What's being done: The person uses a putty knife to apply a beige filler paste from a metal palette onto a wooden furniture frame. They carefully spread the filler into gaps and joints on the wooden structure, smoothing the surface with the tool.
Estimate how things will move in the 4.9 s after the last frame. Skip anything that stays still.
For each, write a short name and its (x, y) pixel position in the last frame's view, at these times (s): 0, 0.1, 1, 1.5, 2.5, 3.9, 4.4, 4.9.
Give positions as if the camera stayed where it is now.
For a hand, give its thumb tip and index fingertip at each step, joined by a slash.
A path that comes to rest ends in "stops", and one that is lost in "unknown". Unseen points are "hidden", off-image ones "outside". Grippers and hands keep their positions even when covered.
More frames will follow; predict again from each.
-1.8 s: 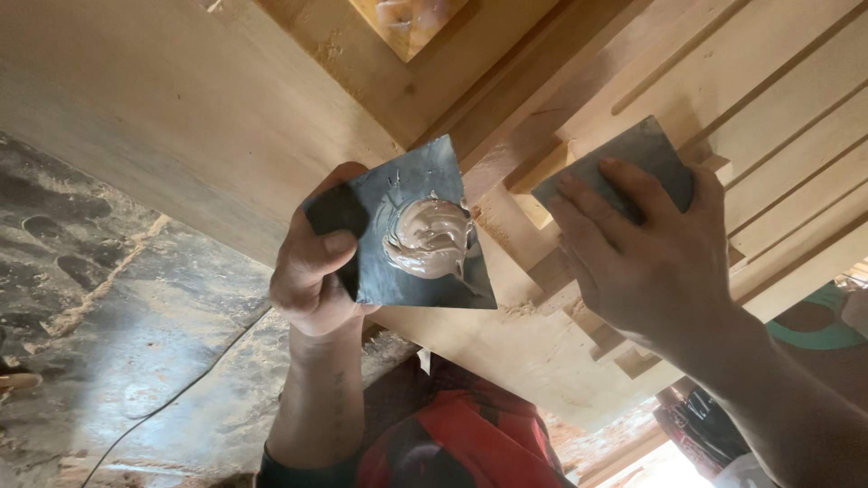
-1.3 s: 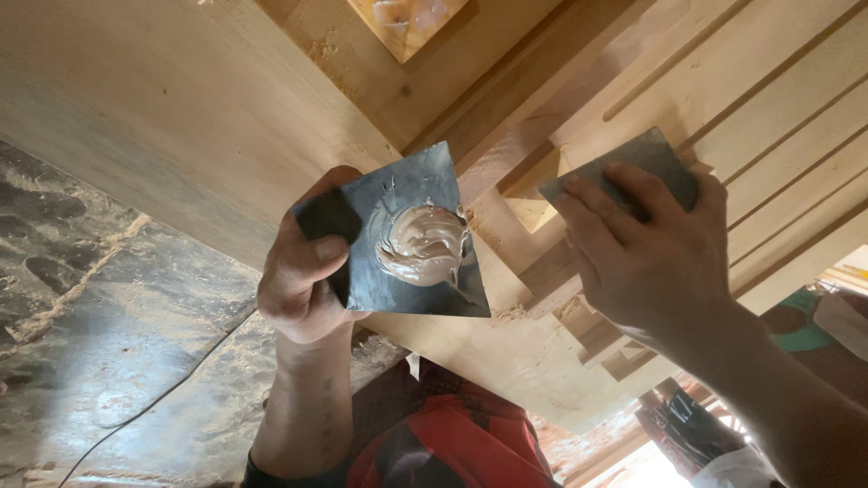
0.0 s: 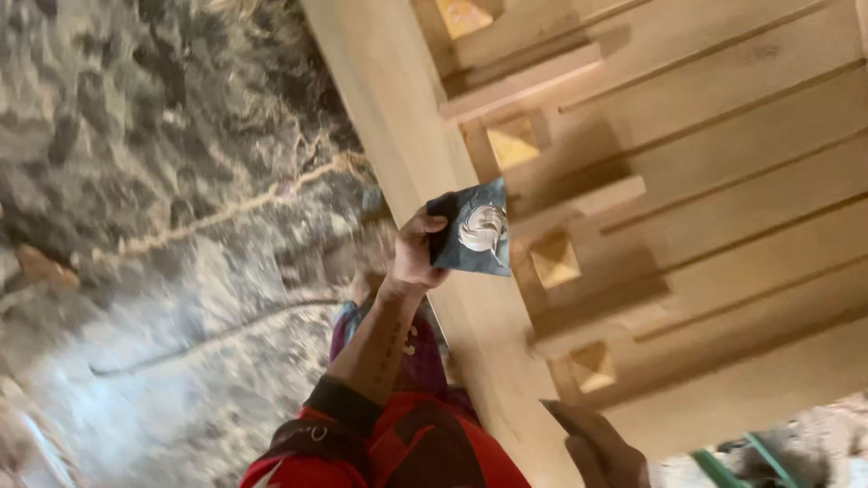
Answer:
dark metal palette with beige filler: (472, 228) (480, 280) (499, 347) (464, 260) (452, 247) (450, 247) stops
small flat metal scraper: (567, 418) (589, 446) (687, 316) (569, 164) (509, 136) (521, 131) (508, 137) (504, 164)
left hand: (440, 217)/(467, 196) (451, 276)/(483, 252) (482, 371)/(488, 334) (460, 289)/(449, 259) (451, 270)/(453, 244) stops
right hand: (573, 436)/(557, 407) (608, 476)/(591, 444) (705, 323)/(672, 299) (580, 174)/(558, 165) (519, 157)/(504, 153) (516, 142)/(511, 132) (524, 158)/(504, 157) (514, 166)/(500, 164)

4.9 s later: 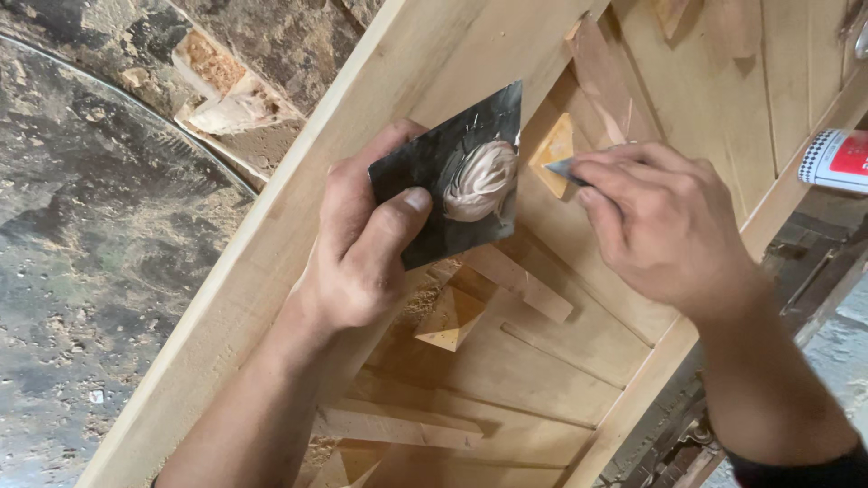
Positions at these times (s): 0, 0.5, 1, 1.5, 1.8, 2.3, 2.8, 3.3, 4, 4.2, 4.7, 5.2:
dark metal palette with beige filler: (454, 176) (459, 177) (452, 179) (455, 175) (456, 174) (455, 177) (455, 172) (454, 177) (450, 176) (453, 177) (458, 179) (476, 220)
small flat metal scraper: (586, 172) (617, 196) (608, 202) (589, 207) (609, 211) (607, 200) (612, 180) (612, 207) (602, 198) (597, 170) (596, 232) (563, 272)
left hand: (420, 206)/(456, 174) (426, 207)/(457, 181) (419, 206)/(452, 165) (423, 203)/(452, 168) (421, 201)/(452, 167) (422, 205)/(454, 170) (419, 201)/(455, 162) (416, 200)/(449, 167) (416, 198)/(447, 167) (418, 198)/(449, 166) (414, 184)/(450, 135) (423, 203)/(463, 168)
right hand: (593, 187)/(579, 165) (575, 228)/(583, 200) (574, 230)/(571, 206) (566, 230)/(564, 200) (569, 235)/(572, 205) (576, 228)/(579, 196) (582, 212)/(580, 185) (573, 232)/(574, 205) (576, 230)/(569, 202) (601, 191)/(591, 166) (639, 252)/(626, 202) (540, 311)/(549, 269)

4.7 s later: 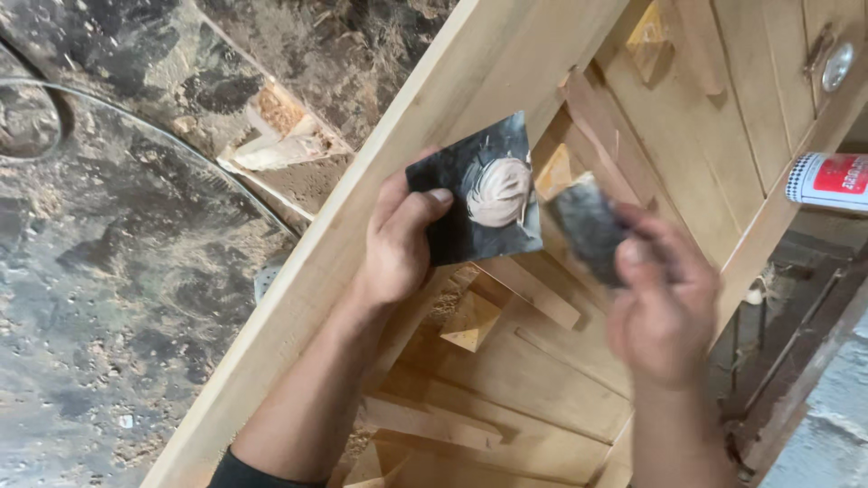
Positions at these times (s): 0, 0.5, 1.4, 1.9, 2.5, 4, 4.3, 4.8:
dark metal palette with beige filler: (477, 192) (493, 226) (489, 225) (425, 163) (431, 167) (422, 178) (418, 169) (417, 179)
small flat metal scraper: (590, 230) (566, 265) (533, 302) (502, 297) (499, 276) (560, 304) (549, 313) (556, 316)
left hand: (443, 197)/(470, 159) (450, 213)/(481, 185) (460, 233)/(471, 204) (382, 180)/(396, 148) (383, 181)/(406, 164) (377, 189)/(400, 163) (377, 181)/(394, 163) (376, 183)/(392, 165)
right hand: (625, 243)/(612, 206) (549, 298)/(554, 264) (557, 335)/(544, 306) (497, 309)/(503, 275) (464, 292)/(474, 267) (529, 318)/(542, 290) (520, 329)/(530, 299) (527, 321)/(542, 298)

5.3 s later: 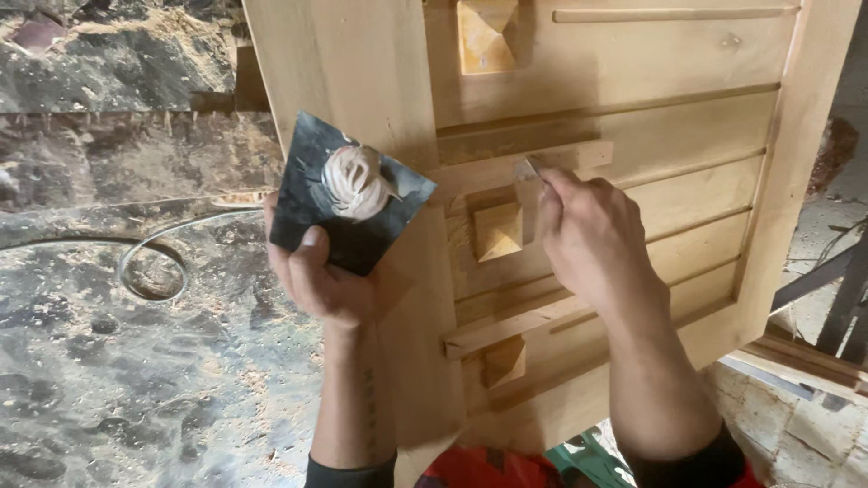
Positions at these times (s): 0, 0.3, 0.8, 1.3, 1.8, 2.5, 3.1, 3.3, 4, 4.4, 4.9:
dark metal palette with beige filler: (346, 192) (348, 196) (340, 198) (327, 199) (338, 199) (330, 202) (328, 201) (330, 200) (343, 199) (333, 199) (342, 201)
small flat metal scraper: (536, 171) (526, 195) (610, 176) (617, 172) (601, 164) (622, 189) (644, 178) (639, 158) (644, 184) (584, 177) (626, 168)
left hand: (316, 242)/(320, 219) (314, 245)/(319, 220) (312, 236)/(313, 195) (297, 246)/(285, 201) (308, 241)/(311, 206) (293, 250)/(293, 220) (300, 243)/(306, 239) (304, 243)/(310, 237) (314, 239)/(320, 232) (306, 242)/(315, 228) (323, 234)/(315, 213)
right hand: (551, 194)/(543, 174) (535, 211)/(521, 186) (582, 208)/(586, 171) (579, 206)/(584, 172) (583, 188)/(583, 152) (590, 216)/(594, 185) (613, 196)/(613, 170) (624, 183)/(620, 150) (611, 206)/(613, 181) (602, 196)/(591, 166) (622, 193)/(609, 160)

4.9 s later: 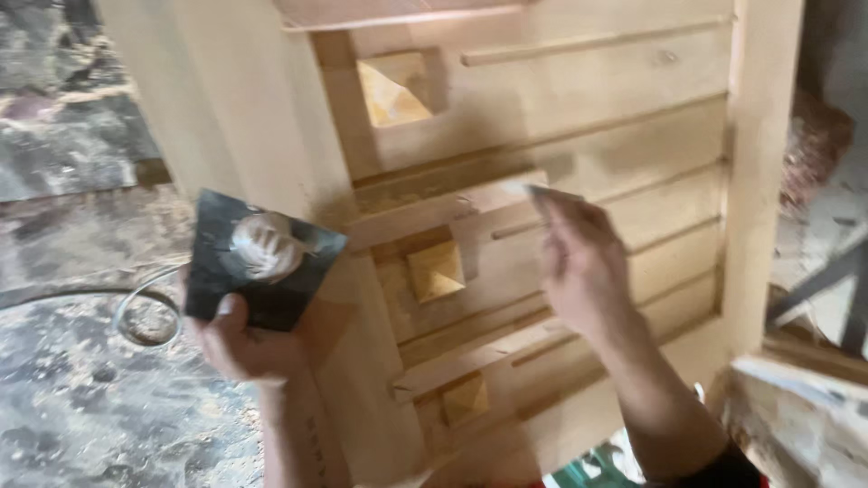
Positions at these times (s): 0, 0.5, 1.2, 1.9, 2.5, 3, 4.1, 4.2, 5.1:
dark metal palette with beige filler: (259, 260) (344, 290) outside outside (45, 462) (188, 232) (303, 123) (296, 124) (337, 111)
small flat metal scraper: (549, 199) (516, 308) outside outside outside outside (484, 270) (488, 269) (496, 249)
left hand: (237, 296)/(232, 274) (294, 328)/(301, 266) outside outside outside/(12, 443) (133, 176)/(203, 188) (298, 61)/(331, 110) (294, 64)/(328, 112) (299, 51)/(339, 84)
right hand: (550, 224)/(531, 193) (530, 320)/(506, 276) outside outside outside outside (456, 257)/(473, 240) (464, 256)/(478, 239) (455, 270)/(455, 241)

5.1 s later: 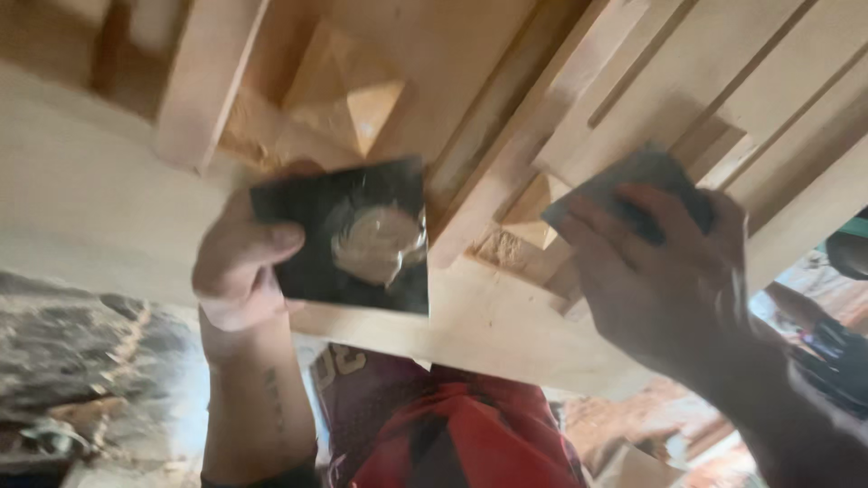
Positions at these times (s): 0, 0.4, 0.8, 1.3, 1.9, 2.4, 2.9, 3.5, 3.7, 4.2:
dark metal palette with beige filler: (350, 235) (355, 234) (351, 232) (346, 233) (495, 342) (481, 351) (543, 345) (702, 272) (678, 293) (643, 329)
small flat metal scraper: (628, 197) (592, 198) (598, 197) (642, 230) (611, 294) (661, 362) (617, 217) (547, 239) (572, 226) (549, 273)
left hand: (267, 232)/(323, 198) (286, 245)/(335, 198) (280, 237)/(326, 208) (293, 247)/(276, 200) (472, 355)/(454, 358) (475, 375)/(466, 350) (577, 357)/(560, 359) (722, 300)/(690, 271) (702, 319)/(669, 290) (666, 350)/(629, 322)
right hand: (587, 254)/(567, 221) (556, 249)/(543, 226) (568, 253)/(552, 227) (619, 280)/(602, 248) (610, 330)/(585, 309) (679, 381)/(641, 368) (656, 220)/(608, 234) (589, 227)/(561, 247) (606, 218)/(570, 236) (568, 275)/(546, 269)

